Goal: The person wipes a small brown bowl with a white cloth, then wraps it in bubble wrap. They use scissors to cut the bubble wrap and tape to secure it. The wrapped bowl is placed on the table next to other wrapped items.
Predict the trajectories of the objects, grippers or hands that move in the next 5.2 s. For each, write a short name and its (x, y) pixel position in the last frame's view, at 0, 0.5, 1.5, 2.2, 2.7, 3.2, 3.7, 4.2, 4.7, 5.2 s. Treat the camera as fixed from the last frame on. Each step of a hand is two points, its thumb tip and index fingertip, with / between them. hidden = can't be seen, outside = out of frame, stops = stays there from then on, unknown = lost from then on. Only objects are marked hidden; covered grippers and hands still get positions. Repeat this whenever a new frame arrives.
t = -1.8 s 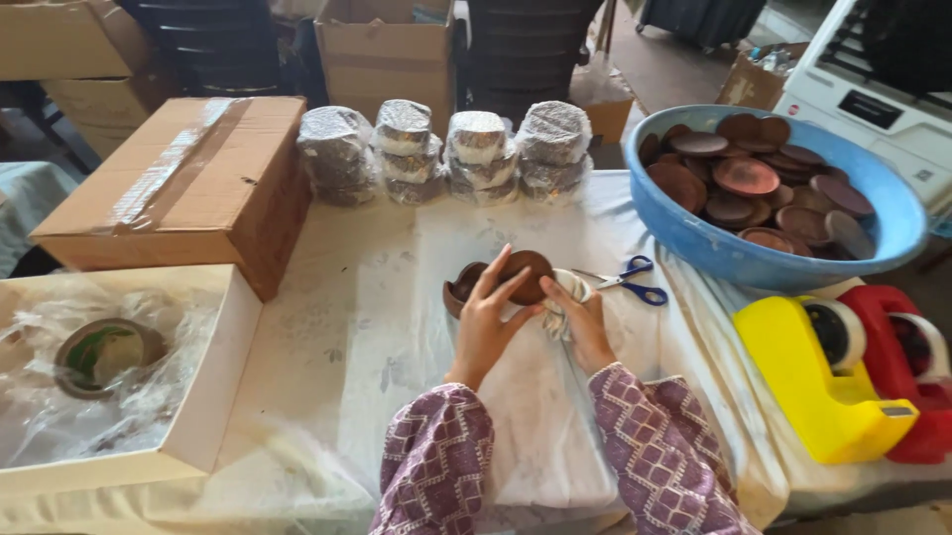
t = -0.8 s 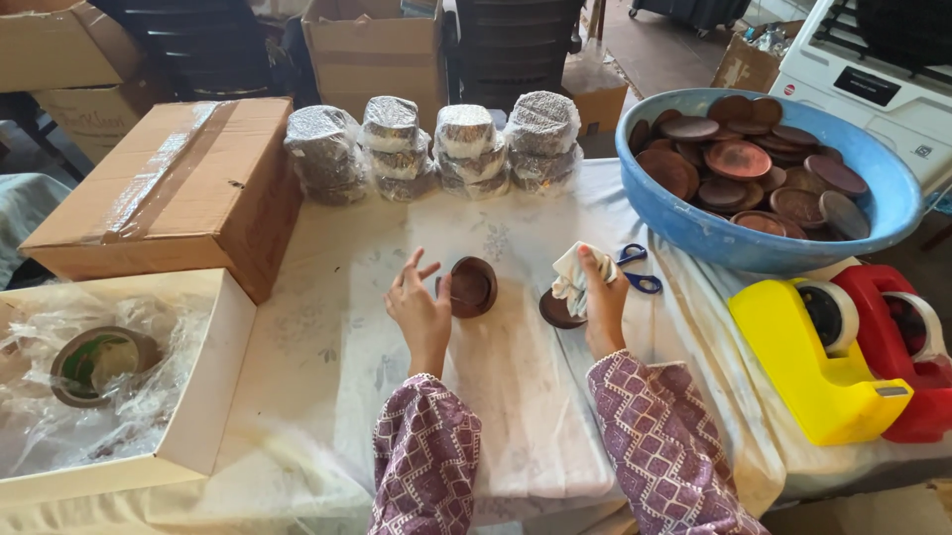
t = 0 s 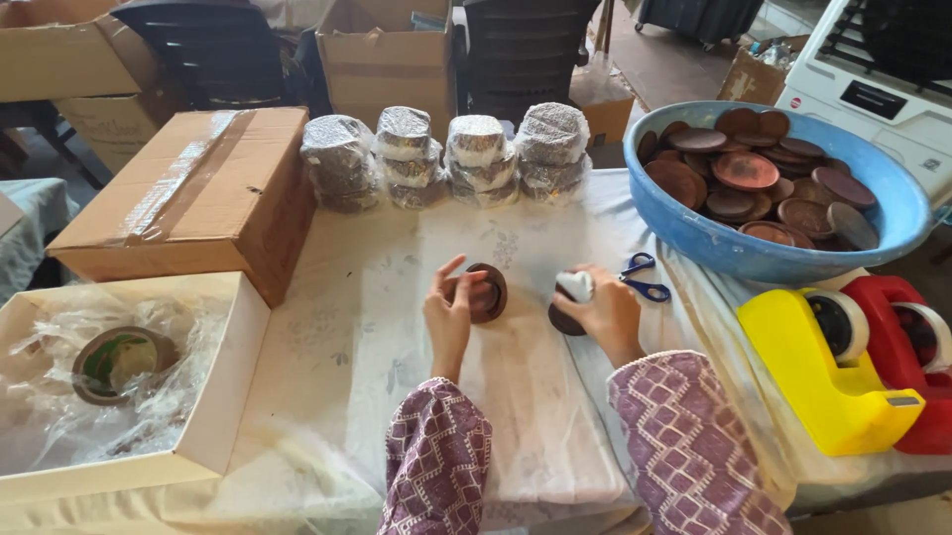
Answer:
white cloth: (574, 285) (545, 280) (523, 303) (549, 288) (557, 295) (546, 292) (526, 286) (551, 277) (567, 299) (520, 301)
brown wooden coaster: (570, 314) (505, 281) (505, 277) (516, 286) (506, 286) (500, 283) (504, 295) (544, 282) (532, 278) (510, 277)
left hand: (467, 274)/(463, 255) (488, 272)/(526, 268) (479, 277)/(520, 275) (502, 283)/(527, 277) (526, 292)/(495, 256) (499, 276)/(503, 258) (485, 280)/(528, 270) (515, 296)/(536, 263) (531, 291)/(485, 250) (476, 278)/(521, 268)
right hand: (554, 294)/(573, 272) (546, 293)/(540, 262) (524, 310)/(514, 293) (544, 291)/(539, 266) (533, 291)/(532, 280) (528, 293)/(539, 274) (519, 299)/(519, 267) (546, 282)/(549, 249) (552, 277)/(544, 270) (513, 306)/(514, 267)

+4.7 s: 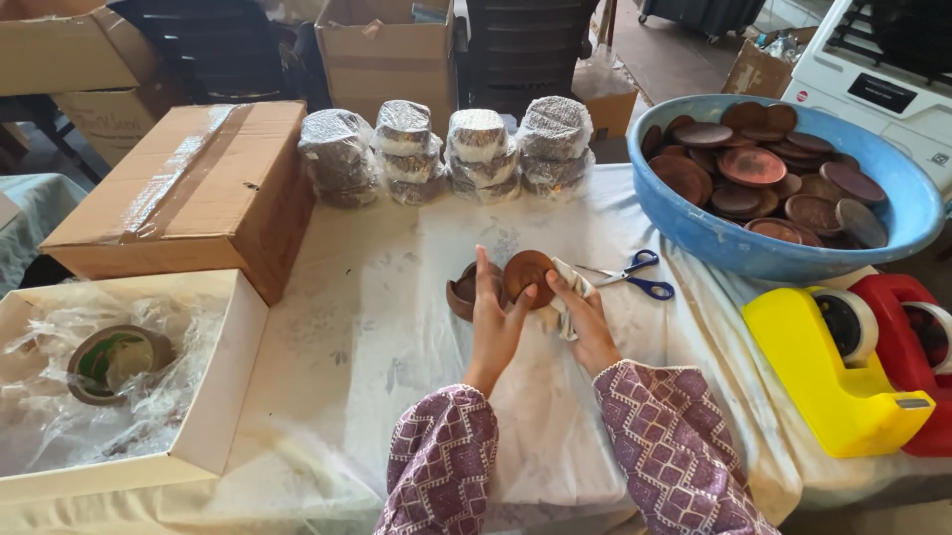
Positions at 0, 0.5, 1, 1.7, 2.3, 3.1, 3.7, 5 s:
white cloth: (567, 297) (519, 299) (556, 278) (552, 289) (562, 271) (559, 288) (512, 289) (564, 283)
brown wooden coaster: (530, 279) (512, 277) (538, 283) (513, 282) (555, 293) (517, 283) hidden (515, 286)
left hand: (530, 289)/(484, 247) (475, 276)/(521, 265) (566, 320)/(532, 264) (515, 278)/(527, 265) (568, 318)/(546, 265) (543, 291)/(481, 251) (487, 274)/(534, 272) (520, 286)/(523, 271)
right hand: (552, 275)/(543, 267) (512, 304)/(512, 265) (545, 283)/(537, 265) (534, 292)/(550, 256) (572, 269)/(565, 245) (544, 283)/(541, 274) (510, 309)/(518, 261) (542, 280)/(555, 266)

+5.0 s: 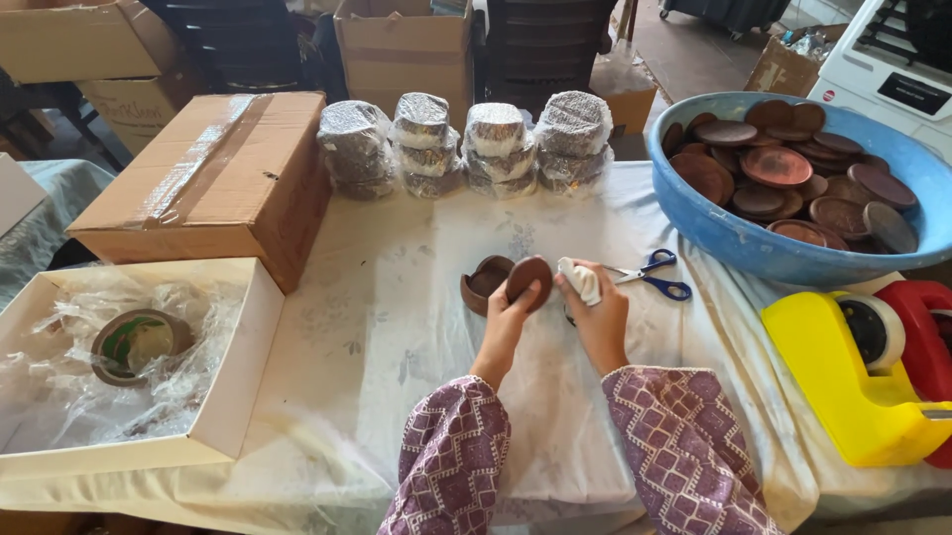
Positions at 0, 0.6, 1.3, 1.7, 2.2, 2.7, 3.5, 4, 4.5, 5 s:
white cloth: (580, 281) (575, 268) (596, 282) (604, 283) (614, 281) (587, 300) (582, 301) (570, 264) (523, 292) (519, 301)
brown wooden coaster: (530, 282) (572, 292) (556, 289) (499, 265) (491, 287) stops
dark brown wooden coaster: (607, 311) (607, 311) (607, 311) (607, 311) (607, 311) (592, 324) (551, 298) (535, 292) (525, 284) (526, 285)
left hand: (535, 283)/(539, 267) (588, 321)/(561, 261) (571, 311)/(551, 260) (522, 286)/(469, 239) (481, 272)/(441, 239) (465, 268)/(447, 245) (562, 311)/(522, 251) (513, 273)/(539, 267) (483, 273)/(515, 250) (484, 270)/(511, 248)
right hand: (558, 277)/(572, 264) (587, 269)/(577, 248) (571, 275)/(573, 263) (595, 265)/(594, 261) (600, 264)/(600, 259) (564, 321)/(593, 287) (577, 276)/(568, 272) (564, 276)/(580, 247) (536, 307)/(519, 281) (528, 313)/(515, 294)

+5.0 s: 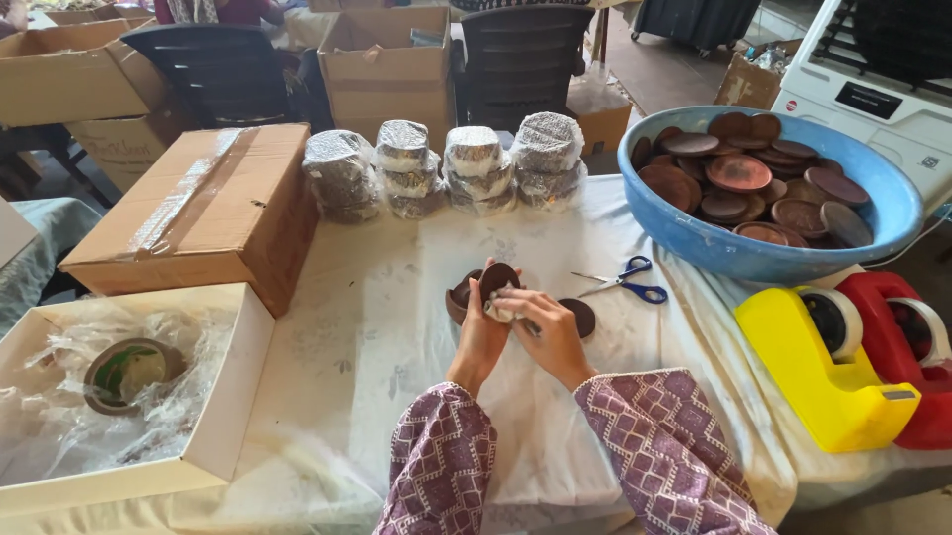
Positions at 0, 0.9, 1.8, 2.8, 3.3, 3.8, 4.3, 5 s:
white cloth: (503, 308) (524, 294) (536, 292) (527, 294) (555, 303) (500, 298) (530, 279) (546, 287)
dark brown wooden coaster: (498, 284) (522, 308) (517, 294) (509, 289) (520, 297) (522, 299) (524, 301) (502, 296)
left hand: (469, 279)/(494, 258) (504, 284)/(529, 267) (495, 281)/(519, 262) (486, 279)/(512, 259) (548, 309)/(502, 253) (473, 284)/(518, 274) (559, 325)/(520, 271) (485, 282)/(496, 265)
right hand: (512, 319)/(499, 300) (537, 305)/(519, 280) (542, 301)/(529, 273) (535, 301)/(521, 277) (545, 284)/(538, 277) (497, 320)/(499, 277) (541, 284)/(520, 272) (530, 291)/(542, 268)

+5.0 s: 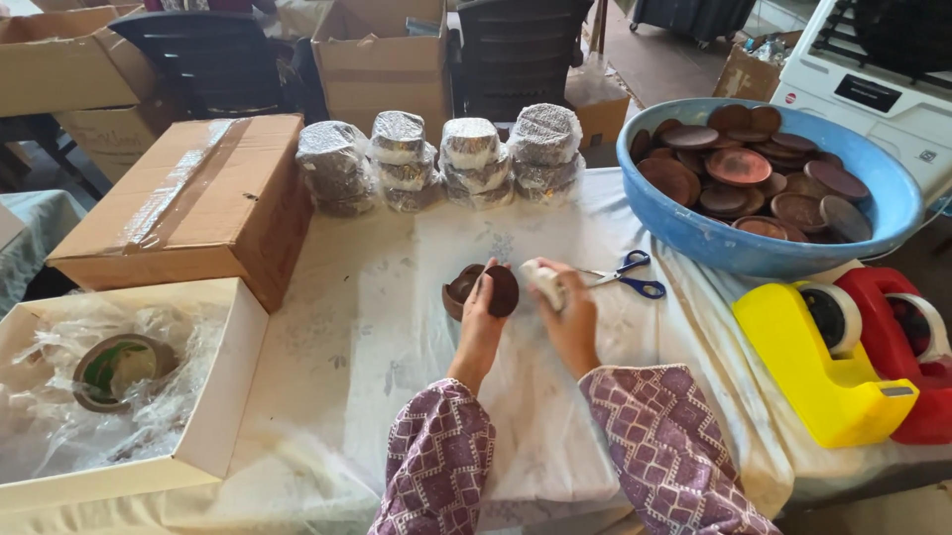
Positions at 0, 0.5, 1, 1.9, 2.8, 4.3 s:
white cloth: (544, 282) (533, 272) (556, 286) (575, 281) (553, 308) (528, 270)
dark brown wooden coaster: (500, 291) (510, 293) (521, 295) (467, 291) stops
dark brown wooden coaster: (575, 312) (575, 312) (575, 312) (575, 312) (518, 296) (530, 292)
left hand: (483, 277)/(494, 260) (561, 326)/(523, 268) (531, 301)/(512, 258) (447, 268)/(450, 260) (523, 295)/(512, 282) (533, 301)/(532, 269)
right hand: (529, 286)/(540, 263) (539, 283)/(527, 261) (536, 285)/(540, 276) (553, 283)/(577, 277) (551, 272)/(536, 280) (550, 279)/(542, 255)

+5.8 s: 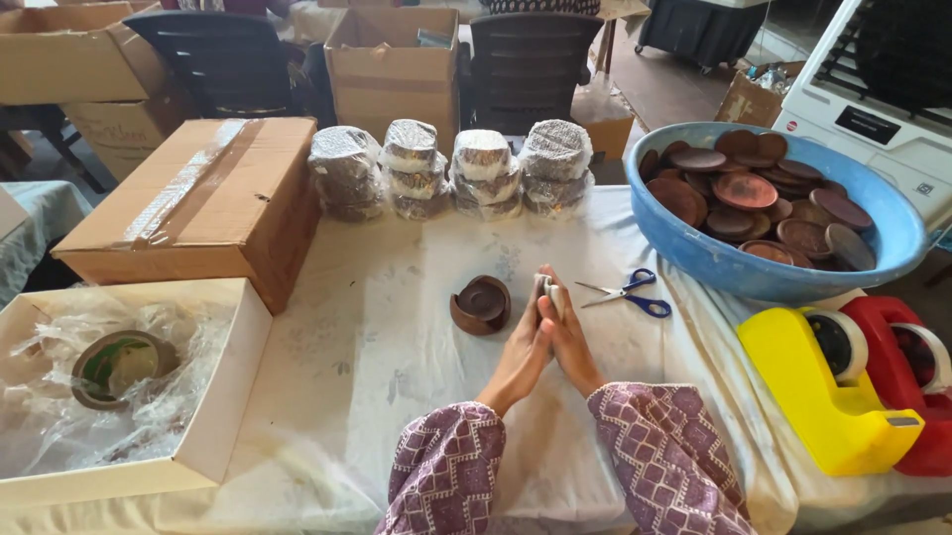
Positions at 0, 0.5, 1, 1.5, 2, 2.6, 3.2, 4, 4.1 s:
white cloth: (550, 293) (555, 325) (566, 309) (560, 306) (578, 315) (576, 311) (561, 321) stops
dark brown wooden coaster: (541, 302) (526, 296) (513, 296) (554, 301) (539, 306) (575, 320) (542, 304) (530, 300) (544, 305)
left hand: (546, 317)/(533, 281) (545, 317)/(522, 274) (505, 296)/(504, 280) (560, 327)/(561, 287) (556, 327)/(536, 290) (594, 377)/(572, 303) (568, 337)/(547, 283) (529, 311)/(517, 269) (538, 321)/(537, 278)
right hand: (544, 309)/(547, 268) (549, 296)/(542, 301) (560, 290)/(557, 284) (573, 286)/(552, 286) (558, 292)/(562, 298) (600, 281)/(563, 273) (568, 289)/(539, 286) (571, 285)/(553, 287) (572, 285)/(536, 291)

